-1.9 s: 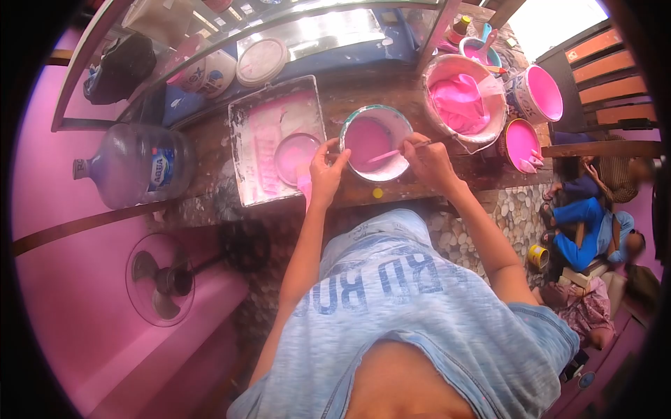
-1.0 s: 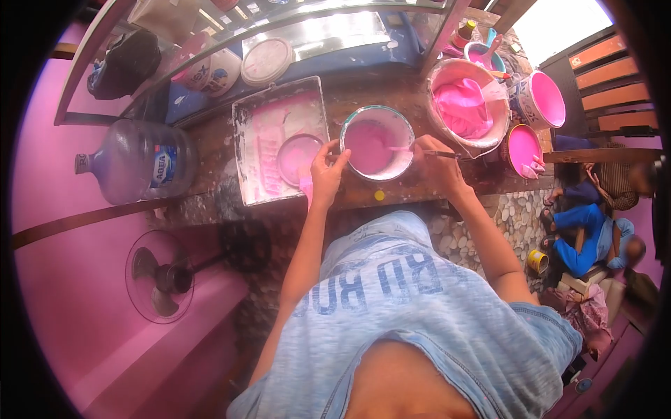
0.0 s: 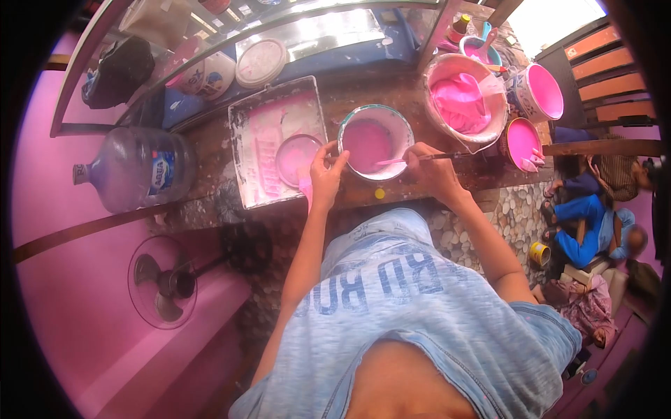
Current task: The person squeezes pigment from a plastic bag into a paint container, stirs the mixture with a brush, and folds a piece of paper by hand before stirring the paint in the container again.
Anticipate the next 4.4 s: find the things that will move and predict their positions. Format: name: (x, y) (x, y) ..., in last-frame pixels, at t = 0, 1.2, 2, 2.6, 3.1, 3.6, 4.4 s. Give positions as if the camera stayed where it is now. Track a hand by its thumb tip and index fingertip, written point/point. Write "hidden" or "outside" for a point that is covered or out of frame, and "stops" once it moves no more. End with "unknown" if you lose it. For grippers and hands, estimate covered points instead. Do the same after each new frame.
white and teal paint tub: (375, 142) (368, 144) (367, 140) (374, 130) (371, 127) (373, 134) (377, 135)
thin long-handled paintbrush: (416, 159) (414, 154) (409, 151) (411, 166) (426, 147) (411, 149) (413, 151)
left hand: (347, 153)/(339, 144) (354, 175)/(344, 165) (359, 170)/(347, 162) (357, 158)/(346, 149) (350, 148)/(340, 142) (354, 160)/(347, 155) (357, 160)/(350, 154)
right hand: (410, 158)/(410, 157) (408, 153)/(405, 147) (406, 152)/(400, 146) (401, 170)/(397, 163) (413, 143)/(412, 141) (403, 149)/(401, 144) (403, 152)/(401, 147)

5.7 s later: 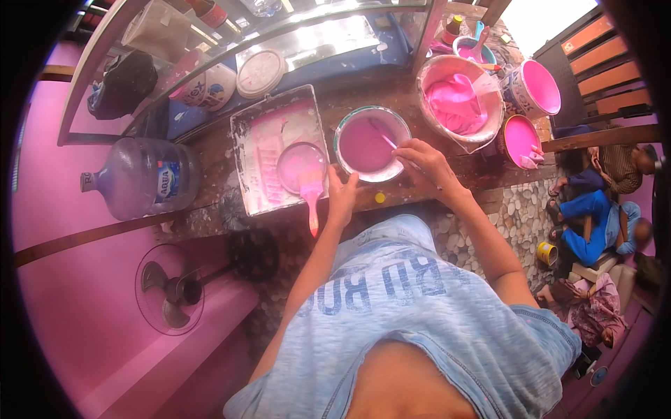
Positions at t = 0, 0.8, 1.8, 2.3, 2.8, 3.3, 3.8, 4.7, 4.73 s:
white and teal paint tub: (372, 144) (367, 149) (378, 154) (382, 155) (377, 151) (383, 154) (373, 148) (382, 151) (380, 150)
thin long-handled paintbrush: (405, 157) (402, 179) (411, 162) (406, 160) (411, 163) (406, 157) (418, 148) stops
left hand: (355, 171)/(345, 163) (347, 177)/(340, 171) (358, 179)/(348, 170) (364, 181)/(353, 173) (358, 177)/(348, 169) (365, 180)/(356, 172) (359, 177)/(347, 169) stops
right hand: (405, 163)/(398, 152) (395, 182)/(389, 174) (400, 165)/(402, 165) (398, 162)/(397, 160) (400, 165)/(400, 163) (396, 161)/(396, 158) (405, 147)/(406, 145) stops

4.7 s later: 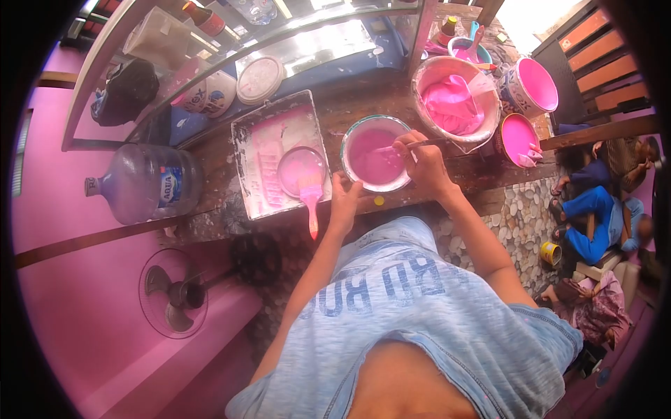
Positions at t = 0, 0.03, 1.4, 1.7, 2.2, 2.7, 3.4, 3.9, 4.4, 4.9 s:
thin long-handled paintbrush: (411, 146) (411, 144) (396, 160) (421, 136) (419, 140) (411, 143) (418, 138) (415, 142) (409, 150) (399, 156)
right hand: (398, 147)/(400, 145) (400, 146)/(402, 144) (388, 161)/(388, 159) (409, 138)/(412, 137) (405, 140)/(405, 139) (401, 144)/(403, 143) (406, 137)/(409, 137) (400, 140)/(400, 139) (393, 149)/(394, 146) (390, 156)/(391, 155)

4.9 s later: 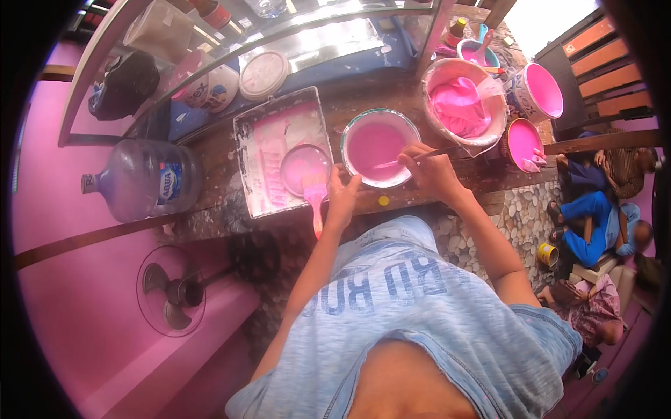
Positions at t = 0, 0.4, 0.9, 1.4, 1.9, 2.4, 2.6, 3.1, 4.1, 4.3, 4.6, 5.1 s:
white and teal paint tub: (381, 148) (381, 149) (371, 146) (381, 152) (376, 147) (377, 153) (377, 147) (370, 136) (373, 139) (378, 146) (385, 151) (388, 152)
thin long-handled paintbrush: (411, 159) (408, 159) (411, 157) (427, 142) (413, 162) (430, 150) (419, 176) (412, 179) (413, 175) (426, 165) (421, 181) (416, 166)
left hand: (358, 175)/(351, 166) (358, 176)/(350, 168) (353, 172)/(347, 166) (361, 176)/(353, 170) (358, 173)/(348, 163) (361, 178)/(351, 169) (363, 174)/(353, 165) (352, 167)/(340, 155) (355, 168)/(345, 159) (358, 171)/(351, 163) (364, 172)/(357, 166) (366, 174)/(361, 169)
right hand: (402, 159)/(403, 157) (399, 158)/(400, 155) (407, 155)/(408, 155) (413, 141)/(413, 137) (403, 163)/(404, 160) (417, 149)/(418, 146) (404, 175)/(401, 172) (409, 179)/(404, 172) (400, 173)/(396, 167) (415, 159)/(412, 154) (409, 180)/(408, 178) (406, 164)/(405, 163)

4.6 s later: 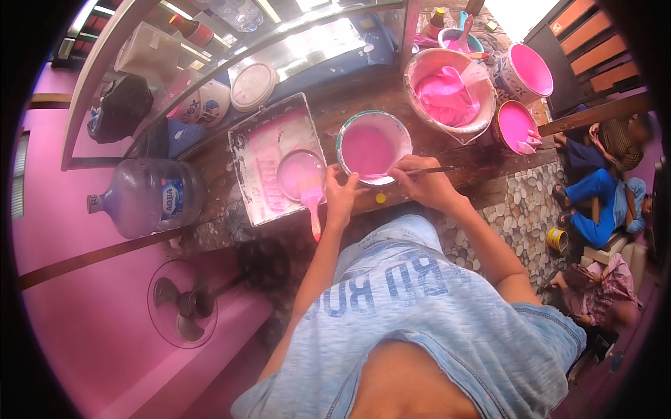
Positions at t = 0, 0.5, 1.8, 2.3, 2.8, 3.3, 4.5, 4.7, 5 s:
thin long-handled paintbrush: (409, 173) (403, 159) (403, 146) stops
crumpled white paper: hidden hidden (171, 237) (171, 237) (170, 223) (150, 251) (177, 277) (173, 279) (166, 277)
left hand: (354, 171)/(347, 165) (357, 173)/(352, 168) (244, 246)/(250, 247) (208, 243)/(194, 251) (159, 228)/(164, 230) (147, 262)/(146, 261) (161, 303)/(155, 293) (186, 290)/(172, 280) (171, 274)/(166, 271)
right hand: (395, 173)/(395, 171) (391, 158)/(391, 157) (392, 227)/(396, 224) (250, 256)/(256, 250) (237, 258)/(245, 251) (211, 262)/(213, 250) (201, 282)/(193, 274) (186, 281)/(180, 273) (180, 285)/(172, 270)

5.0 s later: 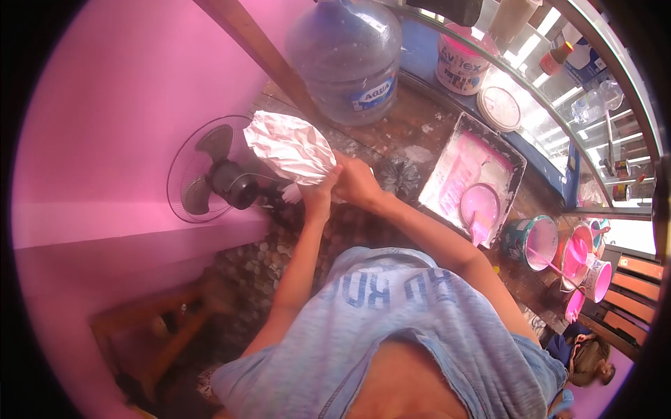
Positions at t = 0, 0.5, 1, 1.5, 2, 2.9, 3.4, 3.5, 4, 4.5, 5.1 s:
crumpled white paper: (292, 150) (280, 148) (286, 163) (303, 143) (325, 145) (318, 151) (317, 146) (319, 150) (328, 159) (364, 176) (399, 178)
left hand: (339, 167)/(320, 151) (311, 156)/(302, 142) (343, 173)/(325, 147) (332, 166)/(320, 148) (349, 175)/(330, 156) (347, 166)/(340, 139) (348, 161)/(345, 139) (352, 168)/(347, 142) (339, 164)/(348, 159) (361, 182)/(370, 165) (405, 197)/(409, 168)
right hand: (325, 184)/(328, 158) (322, 192)/(332, 137) (330, 183)/(331, 160) (332, 196)/(341, 174) (321, 178)/(326, 155) (328, 178)/(333, 140) (329, 175)/(326, 151) (331, 174)/(328, 154) (347, 189)/(351, 152) (367, 204)/(356, 170) (404, 189)/(396, 164)

